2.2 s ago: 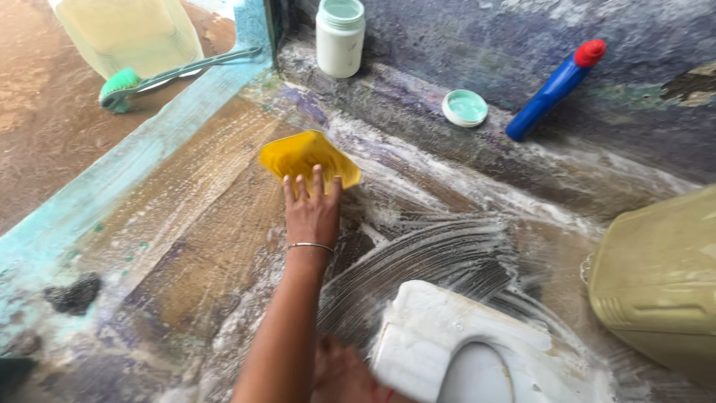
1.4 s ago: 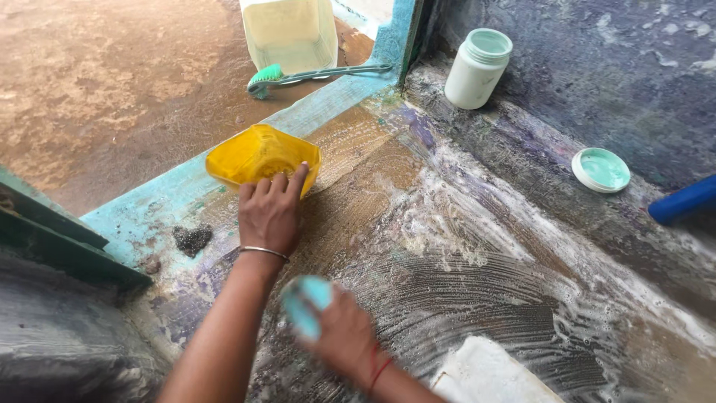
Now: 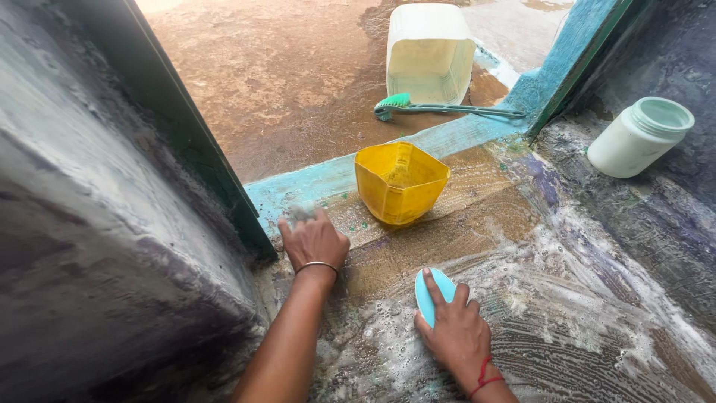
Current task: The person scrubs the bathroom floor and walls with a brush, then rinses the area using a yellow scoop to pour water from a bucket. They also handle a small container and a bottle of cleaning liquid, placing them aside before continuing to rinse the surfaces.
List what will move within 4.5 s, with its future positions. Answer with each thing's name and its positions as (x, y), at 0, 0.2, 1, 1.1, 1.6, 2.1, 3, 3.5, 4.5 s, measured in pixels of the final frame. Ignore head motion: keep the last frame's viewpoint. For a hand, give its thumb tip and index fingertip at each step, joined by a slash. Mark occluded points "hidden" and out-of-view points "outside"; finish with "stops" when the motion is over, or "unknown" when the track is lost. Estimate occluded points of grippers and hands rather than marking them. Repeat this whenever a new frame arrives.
yellow plastic scoop: (402, 184) (402, 184) (323, 118) (313, 109) (294, 103) (305, 133) (345, 170) (375, 176) (364, 183)
light blue hand scrub brush: (435, 294) (428, 294) (518, 233) (444, 197) (502, 186) (308, 309) (367, 298) (445, 309) (450, 311)
gray steel wool scrubber: (300, 215) (281, 108) stops
left hand: (335, 233)/(309, 200) (313, 224)/(312, 176) (334, 142)/(342, 137) (331, 138)/(337, 131) (315, 132)/(320, 124) (317, 157)/(326, 150) (359, 204)/(365, 202) (417, 220)/(426, 195) (440, 241)/(443, 231)
right hand: (416, 318)/(427, 272) (408, 317)/(420, 272) (500, 222)/(541, 210) (422, 205)/(441, 195) (471, 193)/(494, 165) (293, 337)/(301, 284) (360, 326)/(366, 278) (423, 332)/(451, 297) (431, 330)/(465, 298)

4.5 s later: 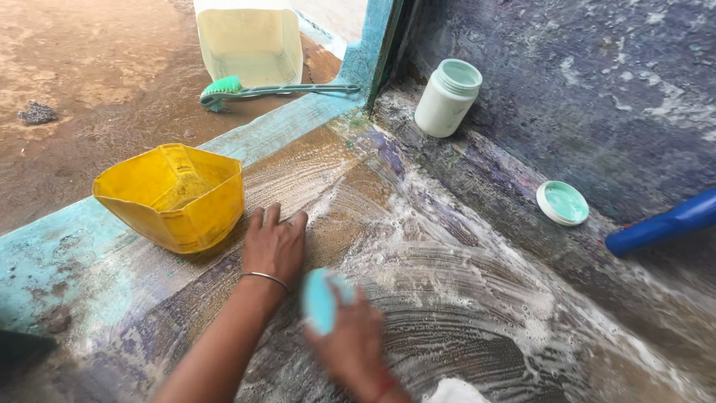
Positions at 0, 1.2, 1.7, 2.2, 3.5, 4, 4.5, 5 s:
light blue hand scrub brush: (326, 300) (420, 165) (623, 353) outside (431, 259) (247, 401) (497, 271) (256, 361)
left hand: (295, 232)/(297, 220) (297, 235)/(292, 229) (280, 238)/(282, 204) (273, 269)/(289, 229) (247, 295)/(255, 262) (248, 284)/(250, 260) (255, 296)/(282, 258) (234, 302)/(243, 253)
right hand: (311, 328)/(337, 281) (400, 174)/(425, 146) (590, 330)/(649, 337) outside/(271, 388) (406, 271)/(440, 233) outside/(251, 373) (472, 279)/(502, 250) (251, 388)/(241, 326)

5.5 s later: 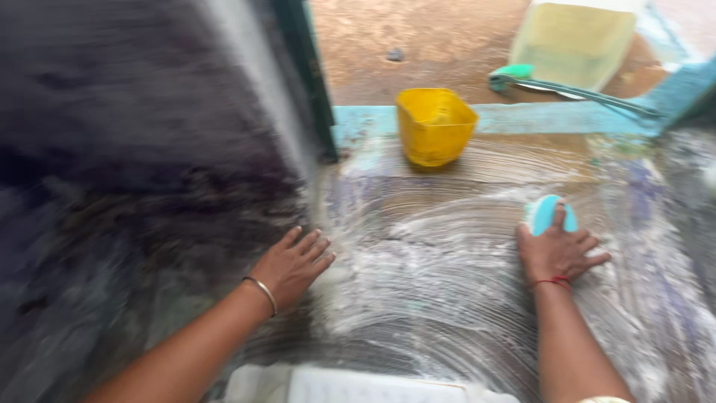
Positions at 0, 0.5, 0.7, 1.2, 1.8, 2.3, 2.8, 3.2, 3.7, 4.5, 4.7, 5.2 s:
light blue hand scrub brush: (552, 218) (333, 281) (183, 398) (229, 330) (162, 344) (227, 340) (177, 301) (81, 351) outside (64, 379) (55, 344) (56, 373)
left hand: (302, 272)/(330, 251) (209, 320)/(224, 294) (93, 345)/(107, 313) (43, 359)/(66, 329) (3, 379)/outside outside outside outside outside outside outside outside
right hand: (520, 225)/(565, 202) (317, 299)/(337, 260) outside/(189, 377) (208, 352)/(238, 304) (153, 372)/(161, 330) (220, 370)/(222, 332) (163, 325)/(171, 286) (83, 370)/(66, 337) outside outside/(50, 372) (32, 367)/(44, 323) (21, 396)/(67, 344)

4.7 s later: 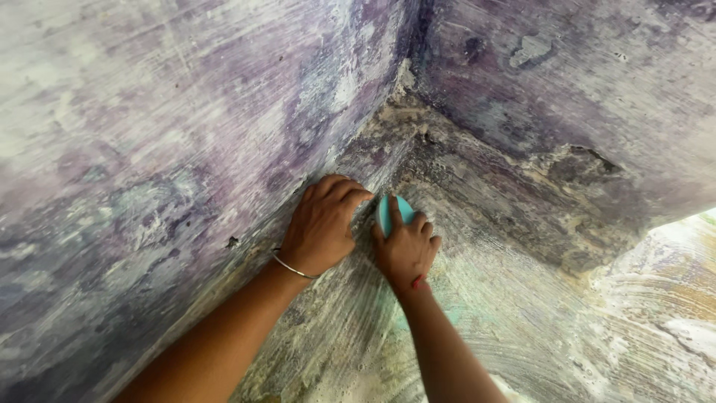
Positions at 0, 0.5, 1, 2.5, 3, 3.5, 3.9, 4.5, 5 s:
light blue hand scrub brush: (394, 217) (378, 238) (373, 246) (325, 300) (361, 244) (388, 201) (338, 275) (366, 236) (385, 208)
left hand: (341, 222)/(365, 196) (350, 219)/(372, 194) (350, 222)/(373, 196) (347, 219)/(375, 197) (347, 218)/(372, 196) (345, 220)/(368, 204) (352, 208)/(376, 195) (350, 213)/(373, 199) (342, 217)/(368, 201)
right hand: (373, 222)/(394, 194) (356, 236)/(389, 220) (347, 263)/(364, 236) (317, 304)/(343, 279) (355, 247)/(379, 221) (399, 181)/(418, 170) (334, 277)/(359, 251) (315, 300)/(339, 275) (393, 192)/(412, 178)

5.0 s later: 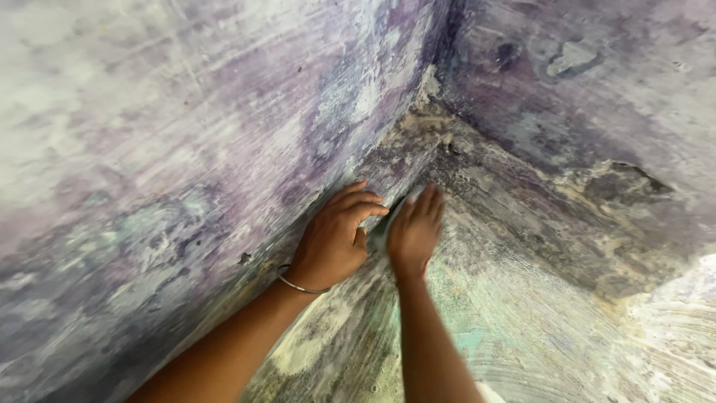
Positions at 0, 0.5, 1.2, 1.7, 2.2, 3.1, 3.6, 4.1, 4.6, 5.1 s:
light blue hand scrub brush: (398, 216) hidden hidden (458, 224) (558, 288) (467, 207) (564, 289) (470, 184) (462, 142) (618, 217)
left hand: (353, 229)/(383, 212) (360, 232)/(387, 215) (363, 232)/(391, 218) (365, 235)/(398, 208) (420, 226)/(428, 172) (419, 204)/(434, 159) (414, 198)/(430, 154) (406, 187)/(424, 141) (409, 190)/(419, 145) (416, 192)/(426, 139)
right hand: (408, 199)/(429, 184) (388, 232)/(413, 215) (362, 252)/(399, 240) (441, 236)/(461, 207) (552, 323)/(543, 277) (470, 238)/(458, 205) (551, 311)/(550, 277) (456, 211)/(457, 180) (453, 176)/(460, 132) (593, 239)/(593, 198)

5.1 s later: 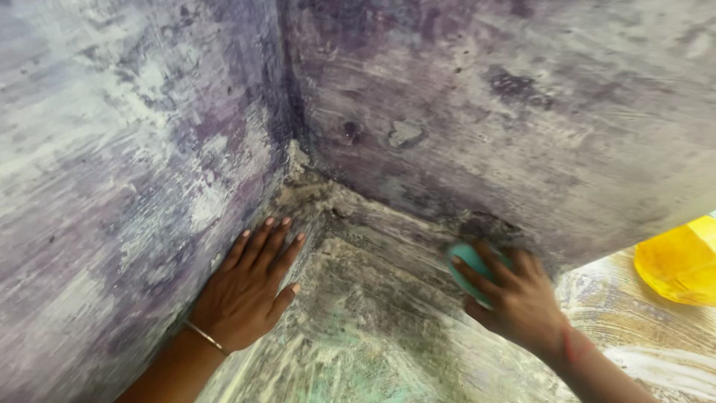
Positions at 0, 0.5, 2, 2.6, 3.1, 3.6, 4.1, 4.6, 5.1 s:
yellow plastic scoop: (681, 263) (681, 263) (681, 263) (681, 263) (681, 263) (681, 263) (681, 263) outside outside
light blue hand scrub brush: (477, 271) (440, 263) (528, 334) (574, 361) (612, 368) outside outside stops
left hand: (297, 284)/(298, 231) (302, 288)/(309, 239) (317, 305)/(331, 261) (319, 294)/(344, 254) (325, 286)/(342, 250) (447, 371)/(459, 330) outside outside outside
right hand: (464, 292)/(454, 258) (433, 293)/(423, 258) (500, 347)/(521, 320) (538, 363)/(557, 333) (580, 373)/(608, 340) outside outside outside outside

